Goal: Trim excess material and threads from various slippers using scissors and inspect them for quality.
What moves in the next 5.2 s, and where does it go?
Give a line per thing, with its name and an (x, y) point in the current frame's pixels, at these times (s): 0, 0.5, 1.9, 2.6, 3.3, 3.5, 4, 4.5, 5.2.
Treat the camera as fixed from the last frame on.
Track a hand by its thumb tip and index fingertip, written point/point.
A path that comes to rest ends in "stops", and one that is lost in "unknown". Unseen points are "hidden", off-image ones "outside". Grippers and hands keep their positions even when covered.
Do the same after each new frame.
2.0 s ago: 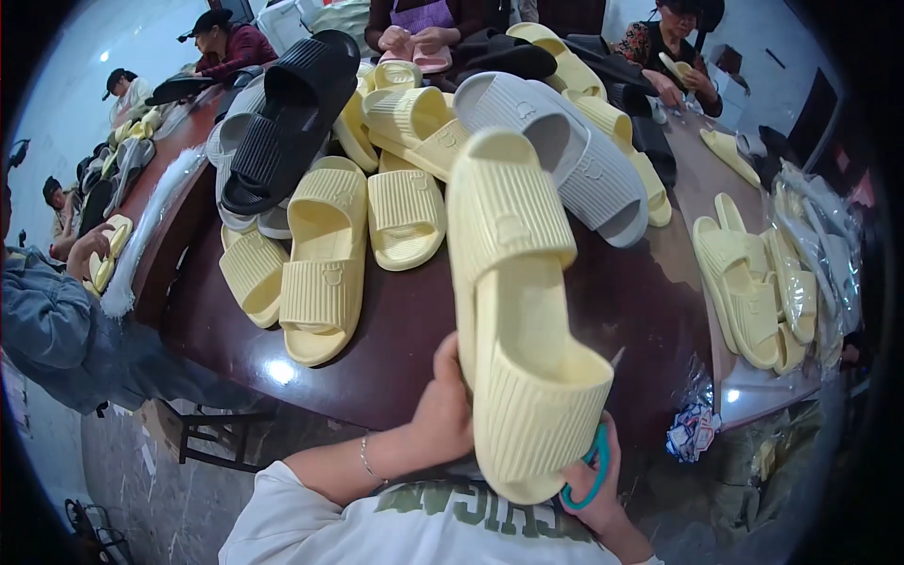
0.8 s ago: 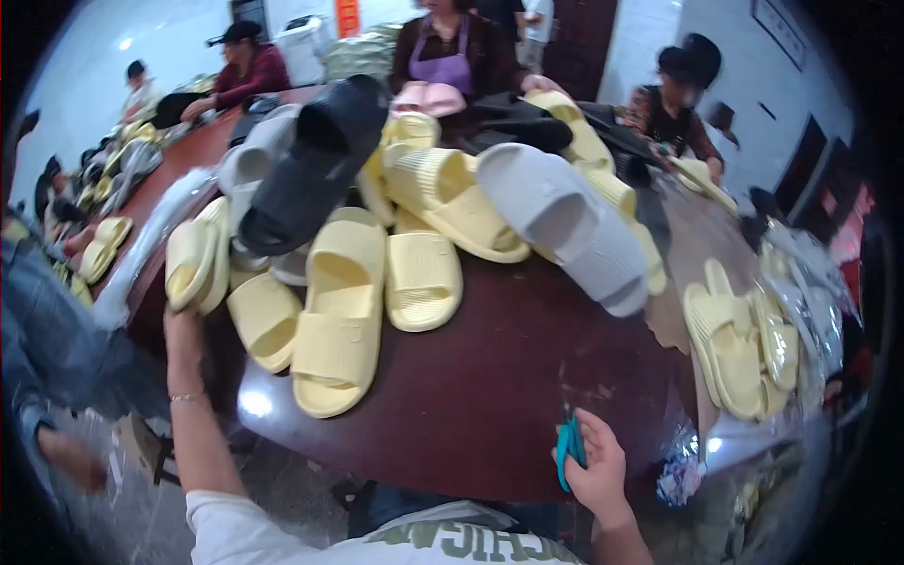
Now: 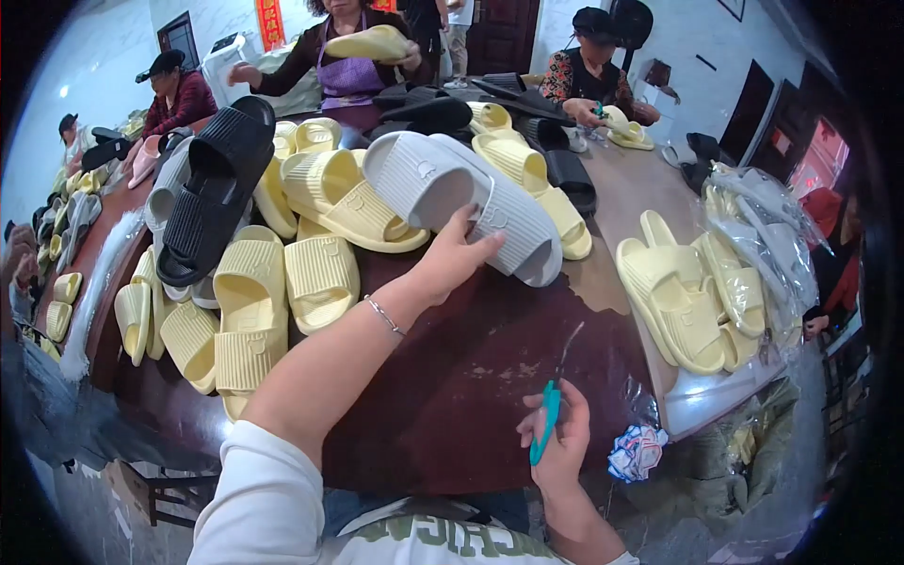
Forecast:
teal-handled scissors: (551, 398) (547, 405) (690, 444) (689, 437) (667, 389) (655, 385) (648, 375) (498, 384) (486, 401)
gray slipper: (487, 219) (398, 384) (440, 415) (420, 434) (569, 294) (561, 311) (474, 389) (446, 281) (453, 281)
gray slipper: (441, 191) (423, 298) (416, 368) (448, 365) (384, 379) (372, 365) (369, 373) stops
blue-bordered white sticker: hidden (474, 321) hidden hidden (505, 234) (510, 238) (412, 389) (422, 387) (428, 406)
left hand: (495, 236)/(472, 208) (361, 322)/(406, 340) (418, 368)/(434, 366) (363, 383)/(406, 395) (334, 377)/(357, 331) (362, 364)/(343, 306) (363, 357)/(393, 347) (397, 428)/(385, 382) (402, 433)/(385, 393)
right hand: (535, 414)/(555, 381) (527, 416)/(562, 380) (694, 470)/(693, 440) (670, 448)/(706, 420) (655, 378)/(665, 367) (644, 382)/(646, 367) (632, 381)/(656, 352) (455, 408)/(499, 365) (446, 422)/(489, 377)

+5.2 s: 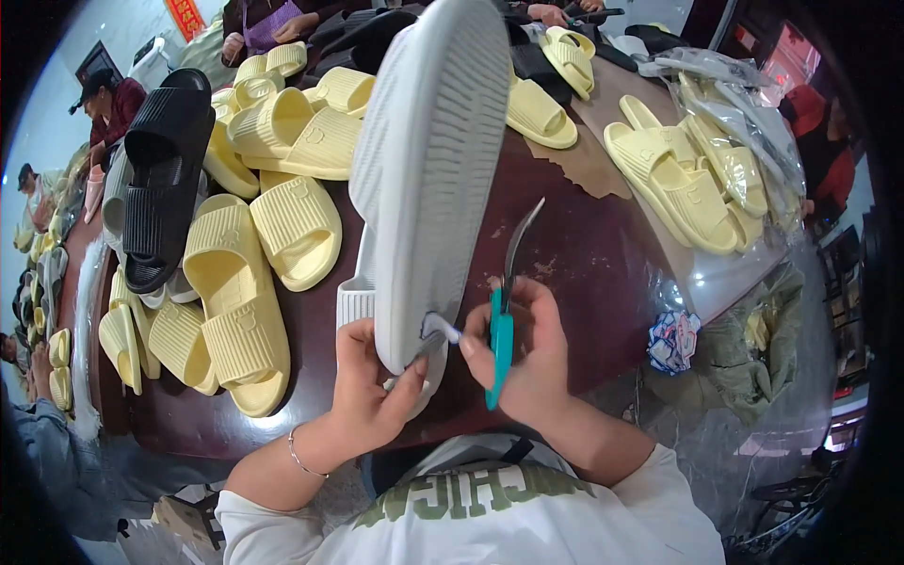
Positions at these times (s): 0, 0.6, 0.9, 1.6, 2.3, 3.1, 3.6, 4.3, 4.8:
teal-handled scissors: (503, 308) (708, 336) (684, 321) (662, 329) (699, 271) (645, 285) (641, 278) (571, 321) (549, 322)
gray slipper: (435, 184) (390, 185) (399, 186) (490, 341) (556, 262) (535, 325) (442, 251) (106, 296) (108, 299)
gray slipper: (364, 299) (364, 299) (364, 299) (364, 299) (367, 304) (434, 362) (366, 355) (122, 319) (127, 328)
left hand: (420, 366)/(389, 327) (383, 349)/(357, 306) (376, 367)/(352, 308) (366, 347)/(370, 328) (353, 327)/(387, 280) (398, 338)/(413, 296) (375, 360)/(352, 252) (106, 334)/(115, 323) (198, 228)/(182, 200)
right hand: (464, 342)/(501, 281) (697, 351)/(720, 320) (683, 339)/(702, 312) (640, 351)/(644, 309) (678, 280)/(691, 250) (624, 298)/(636, 264) (627, 275)/(628, 248) (550, 330)/(564, 288) (532, 349)/(553, 297)

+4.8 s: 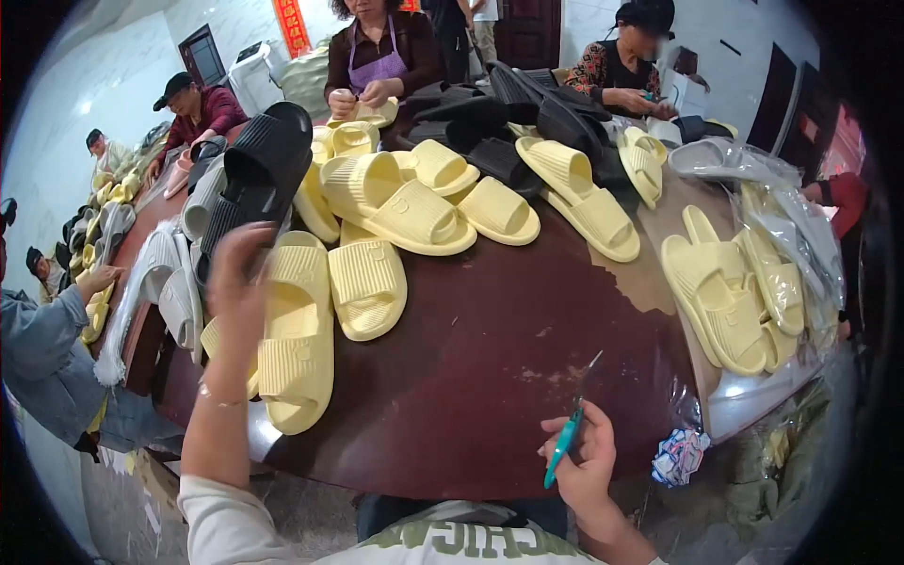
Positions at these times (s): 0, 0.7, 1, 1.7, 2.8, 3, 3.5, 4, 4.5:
teal-handled scissors: (571, 424) (578, 419) (597, 412) (621, 408) (546, 498) (601, 442) (625, 415) (617, 438) (706, 447)
yellow slipper: (374, 194) (360, 183) (384, 253) (490, 425) (576, 340) (529, 384) (497, 431) (501, 435) (504, 425)
yellow slipper: (417, 218) (430, 226) (454, 340) (387, 425) (479, 333) stops
blue-bordered white sticker: hidden hidden hidden hidden (595, 293) (622, 310) (579, 422) (574, 445) hidden
left hand: (274, 260)/(265, 231) (437, 239)/(433, 181) (433, 348)/(461, 270) (430, 502)/(421, 489) (502, 420)/(511, 336) (471, 397)/(474, 332) (466, 447)/(494, 408) (454, 443)/(481, 405) (460, 434)/(485, 394)
right hand: (549, 445)/(580, 401) (556, 439)/(583, 397) (572, 426)/(597, 390) (605, 403)/(623, 380) (527, 456)/(517, 432) (578, 432)/(593, 408) (590, 419)/(635, 389) (579, 462)/(617, 417) (692, 458)/(717, 428)

